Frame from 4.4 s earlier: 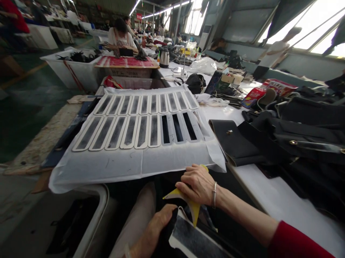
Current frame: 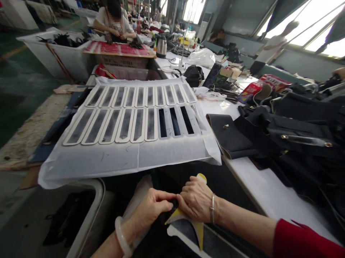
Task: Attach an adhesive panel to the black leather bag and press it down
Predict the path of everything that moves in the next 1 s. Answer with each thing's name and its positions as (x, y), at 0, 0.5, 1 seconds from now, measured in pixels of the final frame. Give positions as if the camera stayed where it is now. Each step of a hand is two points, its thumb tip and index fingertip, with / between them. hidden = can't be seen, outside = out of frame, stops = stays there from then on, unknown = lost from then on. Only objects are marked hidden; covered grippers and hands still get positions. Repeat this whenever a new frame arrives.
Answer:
yellow forked scraper tool: (190, 217) (192, 216) (201, 192)
black leather bag with white-edged adhesive base: (202, 244) (205, 240) (208, 240)
left hand: (172, 207)/(183, 204) (176, 207)/(189, 206) (181, 205)/(182, 199)
right hand: (178, 197)/(188, 206) (178, 196)/(187, 206) (196, 173)/(193, 197)

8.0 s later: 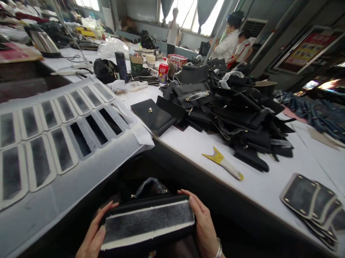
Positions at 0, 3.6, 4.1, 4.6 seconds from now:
black leather bag with white-edged adhesive base: (148, 224) (152, 215) (151, 200) (151, 200)
black leather base panel with four studs: (300, 195) hidden (158, 252) (155, 230)

